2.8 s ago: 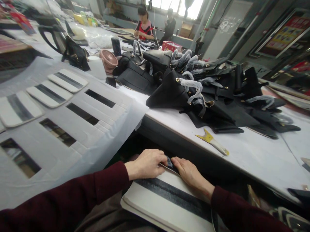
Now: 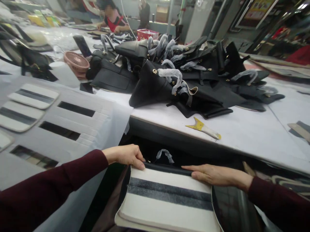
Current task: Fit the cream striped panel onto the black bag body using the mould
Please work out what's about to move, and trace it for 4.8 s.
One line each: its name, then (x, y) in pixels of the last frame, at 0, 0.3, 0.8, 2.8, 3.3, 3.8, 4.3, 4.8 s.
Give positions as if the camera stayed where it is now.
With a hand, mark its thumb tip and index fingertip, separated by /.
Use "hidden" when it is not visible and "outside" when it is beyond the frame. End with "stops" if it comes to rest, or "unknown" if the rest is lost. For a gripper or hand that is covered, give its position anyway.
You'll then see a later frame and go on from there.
black bag body with cream striped panel: (168, 195) (168, 189) (168, 195) (175, 197) (177, 199) (168, 193) (168, 195) (167, 197)
left hand: (144, 169)/(144, 169) (146, 167)/(142, 169) (157, 171)/(154, 169) outside (206, 227)/outside (203, 227)/outside (198, 227)/(194, 231) (189, 231)/outside
right hand: (192, 175)/(183, 167) (188, 173)/(180, 166) (167, 170)/(163, 160) unknown

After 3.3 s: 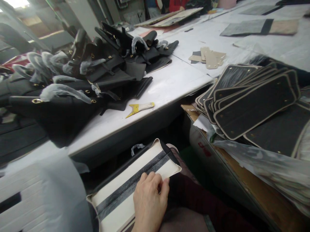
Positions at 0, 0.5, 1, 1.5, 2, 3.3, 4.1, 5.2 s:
black bag body with cream striped panel: (133, 184) (134, 185) (130, 188) (128, 191) (127, 189) (125, 192) (127, 189) (127, 188)
left hand: (165, 178)/(160, 191) (163, 180)/(161, 192) (160, 184)/(160, 189) (154, 194)/(157, 198) (138, 210)/(140, 215) outside outside unknown

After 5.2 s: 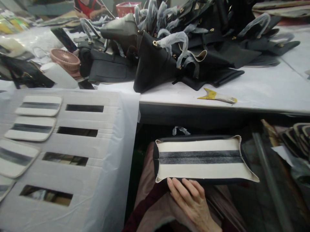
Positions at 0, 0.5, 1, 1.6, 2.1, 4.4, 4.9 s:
black bag body with cream striped panel: (200, 158) (198, 160) (188, 156) (198, 158) (201, 158) (211, 157) (206, 160)
yellow forked scraper tool: (217, 97) (217, 97) (217, 97) (217, 97) (217, 97) hidden outside
right hand: (180, 194)/(169, 184) (184, 197)/(178, 183) (220, 210)/(214, 199) (228, 182)/(251, 173) (237, 177)/(263, 169) unknown

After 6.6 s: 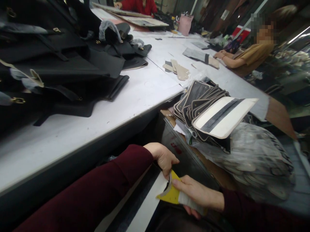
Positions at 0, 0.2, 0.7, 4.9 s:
black bag body with cream striped panel: (135, 203) (135, 204) (121, 227) (151, 191)
yellow forked scraper tool: (178, 194) (173, 193) (166, 198) (170, 149)
left hand: (165, 179)/(180, 164) (161, 176)/(177, 165) (158, 151)/(157, 145) (141, 171)/(140, 163)
right hand: (171, 179)/(175, 199) (167, 178)/(171, 199) (164, 181)/(167, 214) (176, 157)/(157, 157)

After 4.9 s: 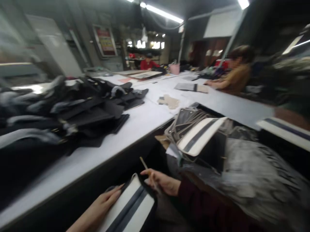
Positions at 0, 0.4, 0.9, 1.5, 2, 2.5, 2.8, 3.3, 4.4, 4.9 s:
black bag body with cream striped panel: (130, 209) outside (118, 219) (121, 214) (121, 213) (120, 215) (120, 217) (111, 231) (113, 227) (118, 220)
yellow forked scraper tool: (147, 169) (138, 170) (140, 163) (139, 169) (139, 171) (140, 172) (140, 175) (139, 186) (141, 170) (139, 170)
left hand: (124, 190)/(127, 187) (119, 191)/(124, 187) (128, 179)/(131, 185) (127, 180)/(128, 171) (127, 180)/(131, 171) (127, 181)/(132, 178) (128, 181)/(131, 180) (125, 182)/(127, 192) (129, 180)/(135, 173) (130, 182)/(138, 177)
right hand: (147, 174)/(140, 178) (136, 163)/(141, 178) (133, 155)/(141, 165) (124, 166)/(135, 166) (124, 167)/(136, 168) (125, 168)/(136, 169) (126, 168)/(138, 171) (126, 175)/(138, 180) (135, 177)/(134, 175) (135, 178)/(132, 175)

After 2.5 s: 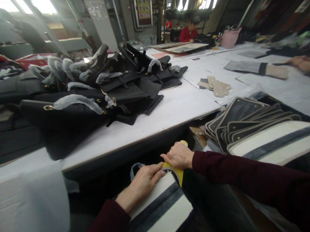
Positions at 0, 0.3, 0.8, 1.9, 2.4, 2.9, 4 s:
black bag body with cream striped panel: (156, 205) (155, 207) (148, 219) (149, 213) (153, 207) (146, 216) (141, 224)
yellow forked scraper tool: (177, 166) (177, 169) (176, 181) (180, 165) (176, 163) (180, 167) (165, 168)
left hand: (164, 172)/(167, 168) (164, 172)/(167, 171) (164, 174)/(163, 183) (167, 172)/(172, 165) (166, 172)/(173, 169) (168, 175)/(171, 168) (154, 180)/(156, 171)
right hand: (162, 155)/(171, 159) (163, 156)/(172, 161) (163, 165)/(173, 172) (172, 170)/(169, 166) (171, 171)/(168, 165) (169, 165)/(169, 167) (161, 177)/(161, 167)

